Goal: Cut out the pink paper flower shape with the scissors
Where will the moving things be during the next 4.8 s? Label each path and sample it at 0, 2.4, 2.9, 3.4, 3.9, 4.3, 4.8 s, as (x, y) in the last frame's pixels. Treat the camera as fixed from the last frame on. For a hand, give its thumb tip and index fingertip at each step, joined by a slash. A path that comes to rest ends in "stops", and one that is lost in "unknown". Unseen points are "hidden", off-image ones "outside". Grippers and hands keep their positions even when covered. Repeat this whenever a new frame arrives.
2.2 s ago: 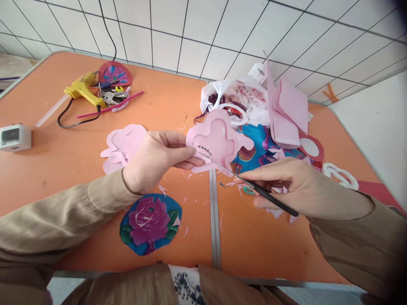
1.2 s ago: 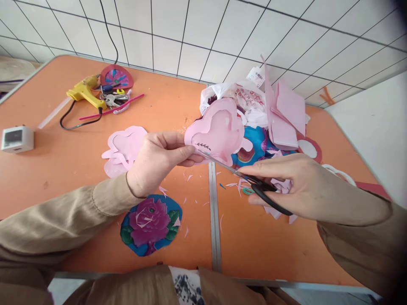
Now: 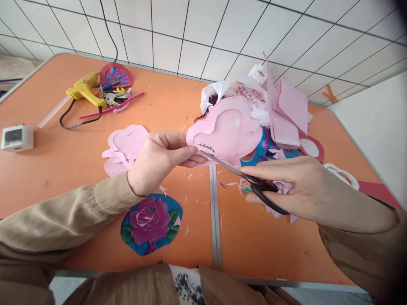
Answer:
black-handled scissors: (240, 174) (237, 172) (235, 173) (232, 175) (230, 176) (231, 177) (233, 177)
left hand: (206, 146)/(205, 147) (203, 143)/(202, 149) (200, 138)/(205, 150) (200, 139)/(204, 152) (197, 138)/(202, 151) (200, 138)/(203, 152) (204, 137)/(203, 151)
right hand: (244, 187)/(239, 189) (245, 189)/(228, 178) unknown

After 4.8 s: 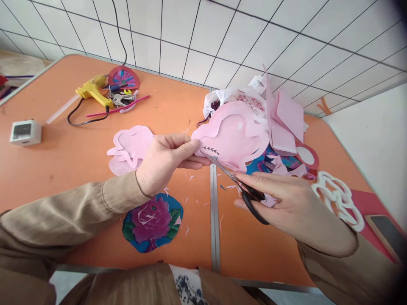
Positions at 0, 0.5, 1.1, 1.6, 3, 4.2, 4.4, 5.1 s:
pink paper flower with leaf-pattern cuts: (230, 136) (225, 136) (232, 137) (238, 137) (230, 135) (225, 142) (228, 140) (222, 140)

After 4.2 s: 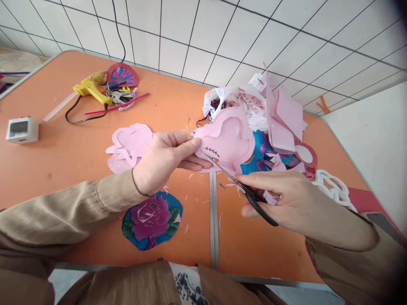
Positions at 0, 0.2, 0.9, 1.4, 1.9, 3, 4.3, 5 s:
black-handled scissors: hidden hidden (234, 181) (235, 181) (237, 183) (240, 186) (254, 141) (258, 144)
pink paper flower with leaf-pattern cuts: (225, 140) (228, 138) (221, 138) (222, 139) (222, 137) (222, 138) (231, 115) (231, 120)
left hand: (216, 138)/(208, 154) (213, 137)/(209, 153) (207, 136)/(205, 151) (205, 137)/(205, 151) (205, 135)/(207, 152) (206, 135)/(206, 151) (190, 133)/(197, 145) (191, 137)/(199, 146)

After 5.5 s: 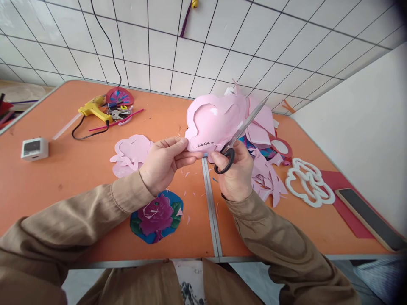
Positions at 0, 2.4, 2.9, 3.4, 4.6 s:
black-handled scissors: (237, 137) hidden hidden (231, 179) (217, 170)
pink paper flower with leaf-pattern cuts: (214, 124) (216, 134) (231, 135) (223, 132) (227, 138)
left hand: (186, 140)/(194, 146) (199, 138)/(196, 146) (200, 139)/(199, 146) (197, 135)/(195, 146) (202, 154)/(205, 151)

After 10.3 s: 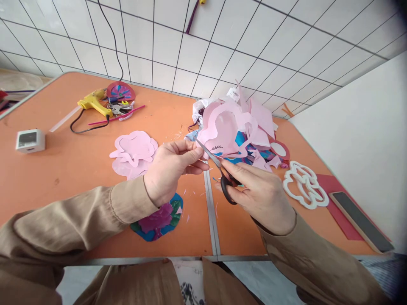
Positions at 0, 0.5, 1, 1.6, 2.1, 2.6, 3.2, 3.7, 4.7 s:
black-handled scissors: (219, 164) (217, 163) (231, 176) (203, 192) (200, 188) (193, 187) stops
pink paper flower with leaf-pattern cuts: (224, 131) (223, 131) (214, 123) (211, 131) (212, 132) (216, 129) (220, 127) (212, 127) (209, 122)
left hand: (205, 148)/(205, 156) (202, 148)/(202, 152) (190, 137)/(190, 143) (193, 140)/(192, 145) (192, 141)/(192, 147) (200, 138)/(193, 146) (205, 146)/(193, 149) (208, 141)/(197, 151) (204, 134)/(197, 149)
right hand: (229, 174)/(213, 161) (225, 179)/(216, 167) (238, 194)/(226, 179) (215, 202)/(205, 189) (213, 196)/(201, 183) (200, 186)/(192, 179) (201, 144)/(202, 143) (201, 146)/(204, 147) (204, 146)/(207, 142)

